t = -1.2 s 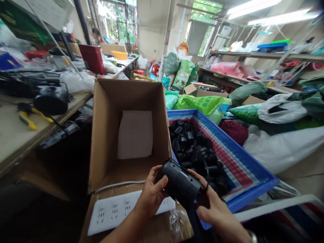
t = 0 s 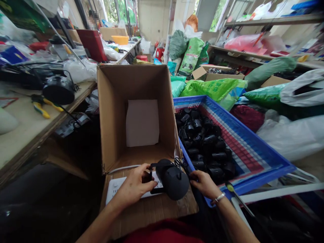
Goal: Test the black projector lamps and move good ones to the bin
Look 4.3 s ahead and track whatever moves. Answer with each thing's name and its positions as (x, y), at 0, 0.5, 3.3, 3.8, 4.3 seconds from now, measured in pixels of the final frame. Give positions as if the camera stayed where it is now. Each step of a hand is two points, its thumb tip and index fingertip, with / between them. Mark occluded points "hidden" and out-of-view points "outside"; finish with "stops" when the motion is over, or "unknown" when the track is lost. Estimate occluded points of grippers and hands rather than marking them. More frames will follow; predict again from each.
black projector lamp: (172, 180) (153, 159) (150, 170) (154, 168) (168, 174)
left hand: (156, 182)/(157, 173) (138, 166)/(133, 158) (134, 175)/(132, 166) (142, 178)/(144, 168) (150, 195)/(162, 182)
right hand: (191, 179)/(188, 177) (172, 169)/(175, 169) unknown

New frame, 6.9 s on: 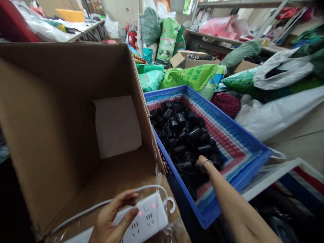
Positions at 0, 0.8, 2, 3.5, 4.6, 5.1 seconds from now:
black projector lamp: hidden (166, 228) (117, 193) (92, 182) (70, 220) (73, 224)
left hand: (132, 208)/(132, 194) outside/(154, 191) outside/(74, 225) outside/(34, 236) outside/(19, 237) outside/(29, 242)

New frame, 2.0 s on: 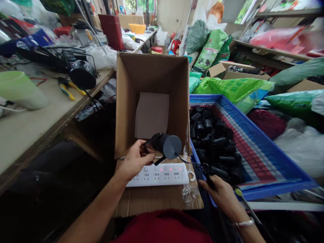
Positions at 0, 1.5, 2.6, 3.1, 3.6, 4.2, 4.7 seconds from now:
black projector lamp: (167, 145) (154, 134) (150, 143) (153, 144) (172, 158) (182, 171) (178, 179)
left hand: (156, 154)/(150, 147) (142, 149)/(135, 143) (136, 151)/(129, 142) (140, 153)/(133, 145) (165, 178)/(172, 170) (166, 186)/(178, 174) (167, 198)/(176, 157)
right hand: (201, 180)/(208, 189) (178, 172)/(178, 171) unknown

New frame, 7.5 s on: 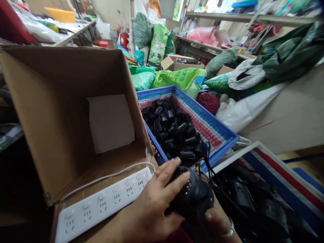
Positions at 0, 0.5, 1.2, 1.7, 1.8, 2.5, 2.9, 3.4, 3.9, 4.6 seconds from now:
black projector lamp: (191, 194) (244, 194) hidden hidden hidden hidden hidden hidden hidden hidden
black projector lamp: hidden hidden hidden (169, 150) (171, 148) (150, 177) (149, 179) (150, 174) (129, 180) (101, 148)
left hand: (179, 208)/(190, 181) (181, 211)/(191, 181) (150, 174)/(148, 162) (142, 169)/(142, 159) (142, 169)/(142, 159) (145, 193)/(141, 174) (130, 198)/(139, 186) (129, 202)/(134, 185) (116, 192)/(117, 180) (66, 183)/(64, 177)
right hand: (207, 217)/(193, 176) (256, 213)/(257, 190) (207, 155)/(208, 153) (170, 156)/(172, 145) (171, 156)/(173, 142) (151, 195)/(154, 161) (149, 194)/(156, 165) (152, 185)/(163, 163) (173, 187)/(169, 155) (157, 170)/(159, 170)

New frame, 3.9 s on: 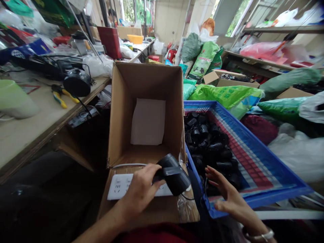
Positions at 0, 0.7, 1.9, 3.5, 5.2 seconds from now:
black projector lamp: (174, 174) (155, 139) (139, 142) (143, 154) hidden
left hand: (162, 178)/(164, 170) (139, 155)/(134, 151) (123, 159)/(121, 152) (127, 160)/(124, 152) (180, 179)/(182, 167)
right hand: (212, 203)/(207, 169) (194, 179)/(194, 180) (174, 185)/(169, 190) (174, 180)/(172, 182) unknown

